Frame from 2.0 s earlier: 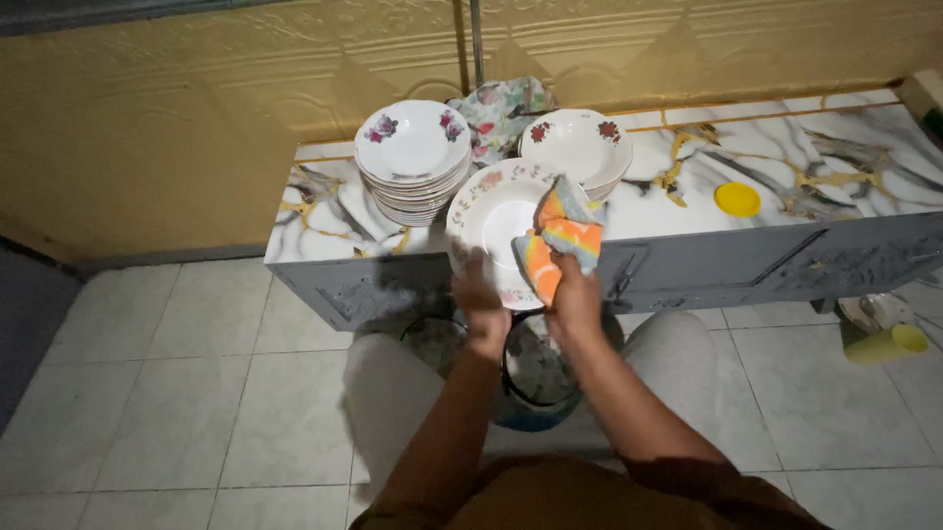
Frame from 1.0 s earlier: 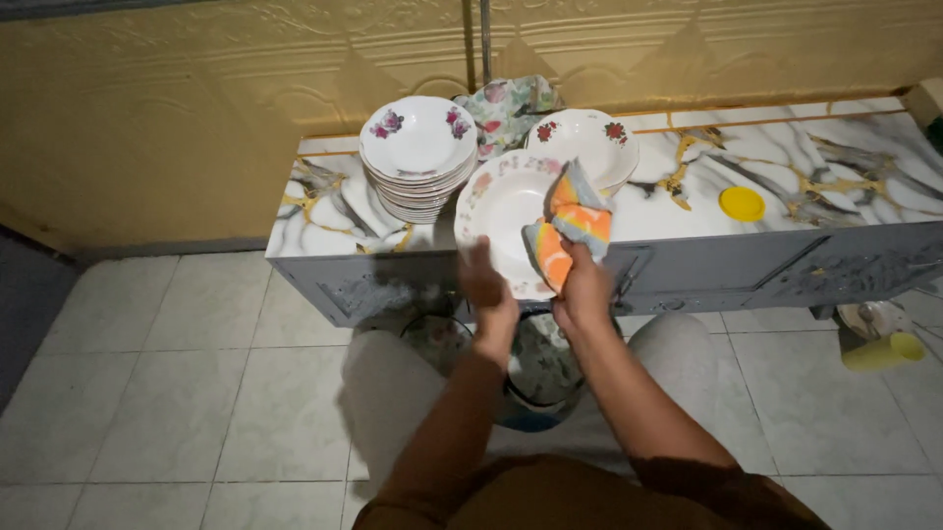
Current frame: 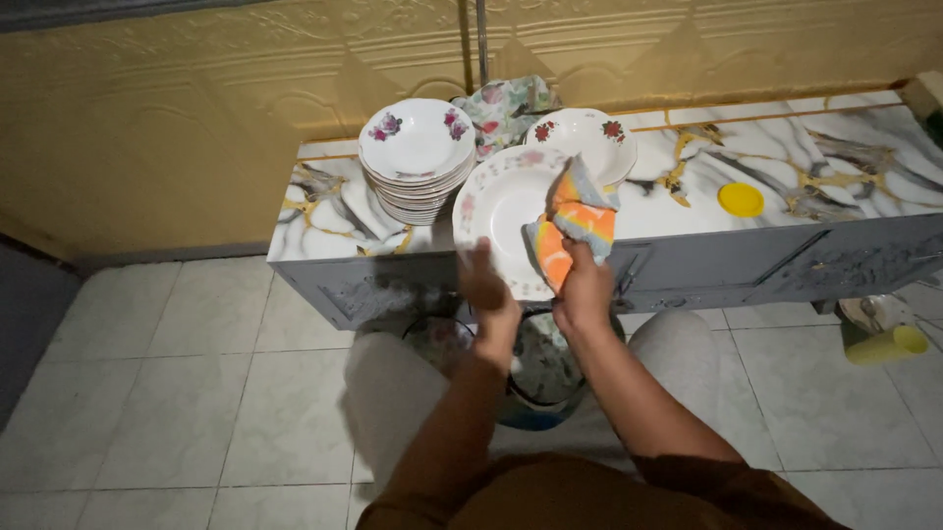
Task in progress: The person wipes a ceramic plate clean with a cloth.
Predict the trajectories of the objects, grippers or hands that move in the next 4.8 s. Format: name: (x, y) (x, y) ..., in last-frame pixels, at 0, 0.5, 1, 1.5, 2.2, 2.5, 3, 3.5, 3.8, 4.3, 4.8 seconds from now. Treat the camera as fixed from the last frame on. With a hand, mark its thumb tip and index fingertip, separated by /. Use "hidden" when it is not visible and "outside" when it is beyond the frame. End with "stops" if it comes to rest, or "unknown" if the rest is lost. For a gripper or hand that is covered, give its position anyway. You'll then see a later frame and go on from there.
white plate with pink floral rim: (526, 224) (527, 222) (527, 226) (533, 229) (528, 222) (526, 226) (530, 231) (539, 219) (527, 211) (529, 212) (523, 204)
left hand: (480, 241)/(468, 224) (478, 237)/(478, 223) (477, 238)/(476, 221) (484, 247)/(481, 240) (492, 248)/(473, 232) (459, 223)/(477, 231) (461, 222)/(465, 206) (486, 224)/(477, 201) (483, 237)/(474, 229) (481, 231)/(469, 212) (472, 219)/(478, 209)
right hand: (571, 242)/(566, 228) (575, 238)/(571, 224) (574, 242)/(569, 228) (584, 240)/(581, 226) (570, 243)/(564, 231) (577, 237)/(567, 226) (577, 241)/(573, 225) (589, 233)/(576, 223) (572, 231)/(567, 218) (573, 230)/(565, 225) (566, 221)/(562, 208)

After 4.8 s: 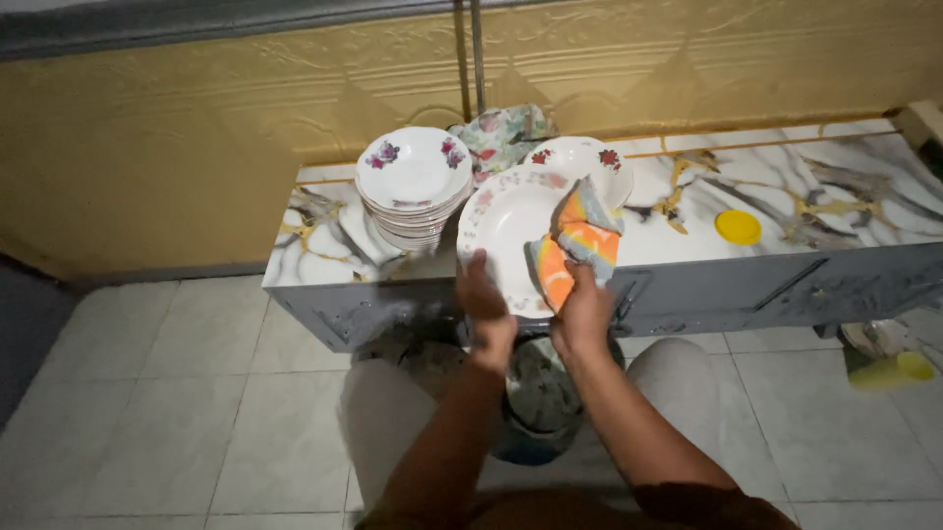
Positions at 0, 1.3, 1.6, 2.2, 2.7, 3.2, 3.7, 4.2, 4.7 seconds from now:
white plate with pink floral rim: (529, 241) (526, 265) (521, 272) (515, 264) (505, 266) (513, 274) (542, 283) (533, 283) (531, 277)
orange and grey cloth: (576, 244) (570, 260) (567, 260) (558, 265) (548, 260) (515, 240) (490, 249) (491, 247) (480, 252)
left hand: (477, 255)/(483, 244) (476, 277)/(477, 256) (468, 286)/(477, 271) (459, 270)/(476, 267) (456, 271)/(467, 296) (460, 277)/(480, 287) (479, 281)/(487, 270) (464, 282)/(476, 270) (478, 291)/(469, 269)
right hand: (572, 262)/(569, 247) (571, 275)/(565, 261) (572, 273)/(568, 262) (558, 279)/(553, 266) (550, 277)/(547, 261) (524, 282)/(519, 223) (487, 306)/(488, 240) stops

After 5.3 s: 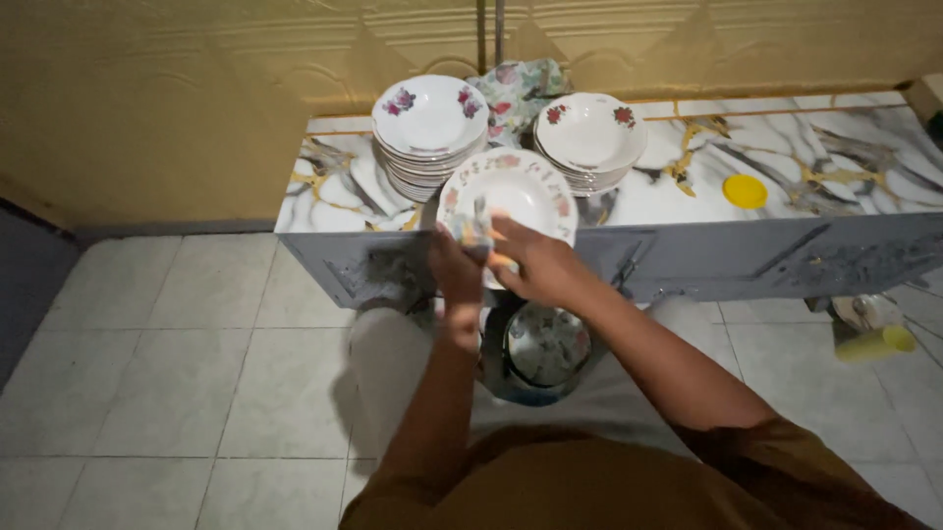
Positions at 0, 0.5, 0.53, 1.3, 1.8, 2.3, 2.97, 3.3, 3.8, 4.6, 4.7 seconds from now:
white plate with pink floral rim: (507, 218) (506, 221) (504, 220) (515, 212) (511, 215) (502, 212) (525, 209) (534, 215) (542, 210) (534, 208) (557, 216)
orange and grey cloth: (479, 236) (491, 247) (496, 244) (521, 226) (527, 229) (518, 228) (534, 205) (494, 216) (501, 216) (540, 187) (537, 180)
left hand: (441, 225)/(465, 217) (431, 228)/(471, 223) (433, 226)/(469, 227) (453, 219)/(467, 220) (444, 220)/(466, 215) (438, 220)/(460, 234) (451, 218)/(478, 223) (456, 221)/(490, 213) (464, 214)/(497, 212) (458, 208)/(489, 195) (482, 212)/(506, 205)
right hand: (499, 269)/(485, 237) (507, 275)/(498, 245) (515, 263)/(509, 232) (528, 255)/(519, 209) (531, 256)/(524, 211) (526, 247)/(523, 202) (528, 231)/(545, 178) (503, 250)/(486, 201) (510, 248)/(494, 201) (539, 220)/(542, 171) (538, 209)/(551, 151)

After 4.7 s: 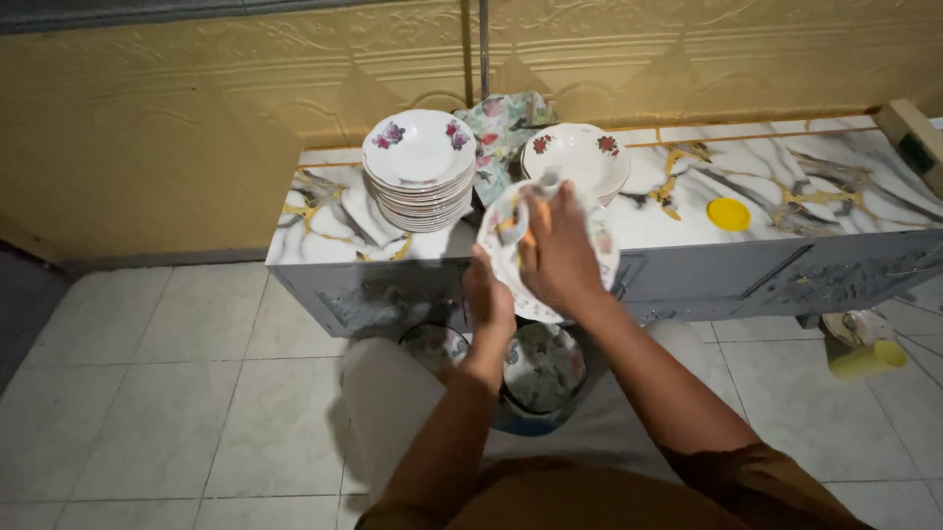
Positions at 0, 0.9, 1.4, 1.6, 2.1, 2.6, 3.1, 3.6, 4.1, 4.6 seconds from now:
white plate with pink floral rim: (547, 250) (531, 264) (522, 267) (521, 269) (537, 283) (531, 272) (534, 244) (528, 254) stops
orange and grey cloth: (526, 218) (545, 224) (596, 249) (597, 237) (584, 235) (588, 237) (586, 244) (577, 263) (571, 267) (582, 268)
left hand: (474, 249)/(497, 240) (463, 261)/(478, 267) (446, 262)/(474, 265) (448, 264)/(472, 261) (465, 264)/(487, 272) (460, 255)/(486, 267) (463, 262)/(487, 251) (471, 269)/(479, 254) (478, 267)/(477, 255) (476, 284)/(476, 266)
right hand: (528, 245)/(538, 191) (544, 256)/(543, 200) (609, 233)/(589, 236) (587, 234)/(603, 211) (581, 242)/(579, 227) (578, 249)/(574, 240) (575, 256)/(571, 247) (559, 272)/(556, 260) (554, 276)/(548, 270) (564, 272)/(561, 258)

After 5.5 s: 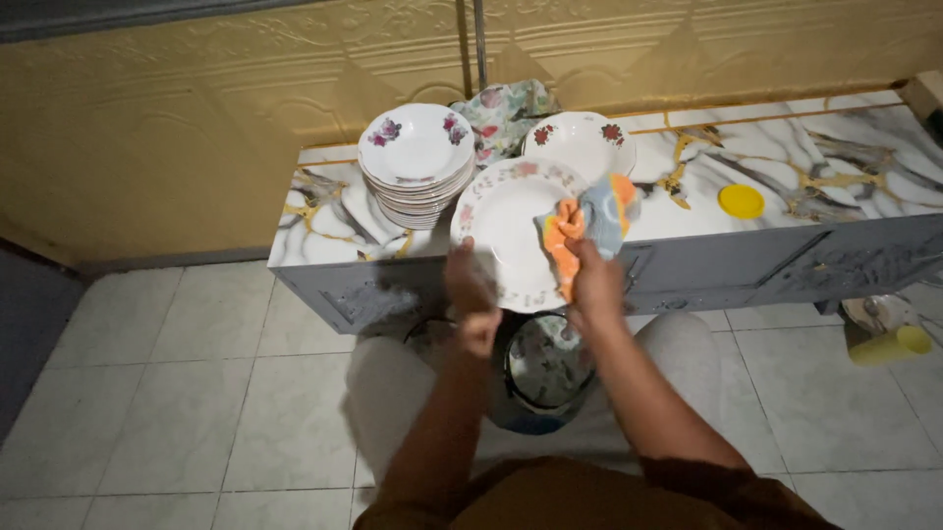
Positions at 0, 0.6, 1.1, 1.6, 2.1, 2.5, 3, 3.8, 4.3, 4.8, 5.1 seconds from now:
white plate with pink floral rim: (526, 236) (529, 236) (525, 235) (526, 241) (523, 219) (528, 229) (529, 224) (519, 243) (525, 248) (547, 260) (536, 246)
orange and grey cloth: (584, 230) (583, 246) (585, 230) (582, 229) (578, 215) (581, 223) (583, 226) (576, 243) (529, 222) (493, 241) (534, 207)
left hand: (484, 258)/(470, 243) (482, 256)/(477, 245) (471, 244)/(477, 230) (468, 244)/(479, 242) (472, 231)/(482, 244) (478, 246)/(477, 239) (477, 242)/(487, 232) (469, 263)/(478, 254) (472, 306)/(466, 253) (461, 270)/(494, 257) (464, 254)/(458, 284)
right hand: (564, 246)/(557, 235) (565, 255)/(563, 248) (568, 248)/(562, 247) (564, 248)/(557, 237) (565, 234)/(559, 229) (572, 240)/(568, 231) (575, 239)/(569, 229) (562, 253)/(559, 248) (515, 271)/(524, 209) (511, 276)/(495, 232) (535, 237)/(543, 186)

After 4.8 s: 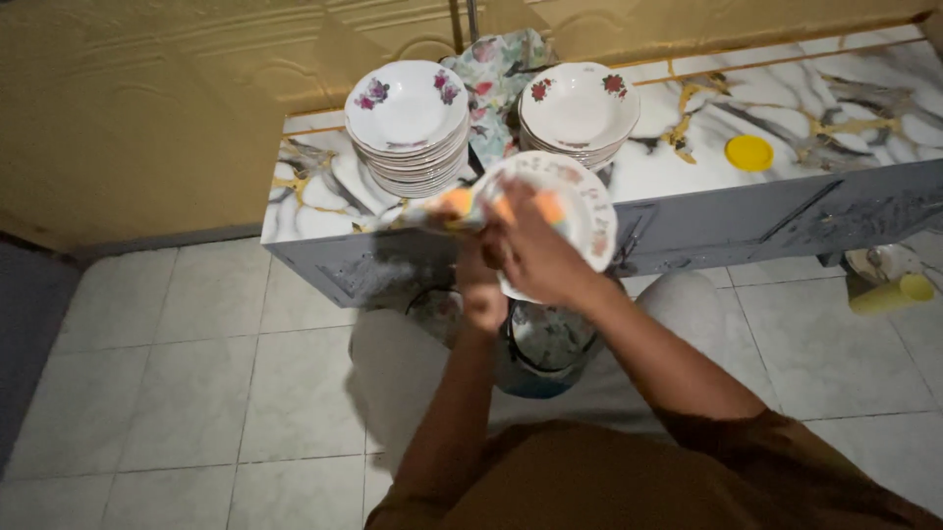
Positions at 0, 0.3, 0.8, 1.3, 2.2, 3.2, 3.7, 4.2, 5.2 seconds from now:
white plate with pink floral rim: (542, 227) (530, 213) (541, 226) (545, 231) (551, 229) (540, 208) (536, 201) (527, 199) (516, 194)
orange and grey cloth: (483, 211) (526, 171) (535, 182) (519, 196) (532, 185) (515, 187) (514, 200) (516, 212) (518, 218)
left hand: (452, 242)/(485, 227) (455, 226)/(448, 258) (466, 229)/(469, 238) (490, 265)/(489, 231) (467, 234)/(489, 227) (467, 215)/(482, 201) (466, 212)/(479, 194) (457, 211)/(476, 196) (436, 212)/(464, 192)
right hand: (504, 247)/(486, 200) (529, 204)/(535, 147) (525, 211)/(537, 157) (510, 228)/(508, 178) (530, 208)/(527, 155) (508, 229)/(493, 180) (504, 241)/(491, 192) (519, 254)/(495, 221) (526, 260)/(497, 212)

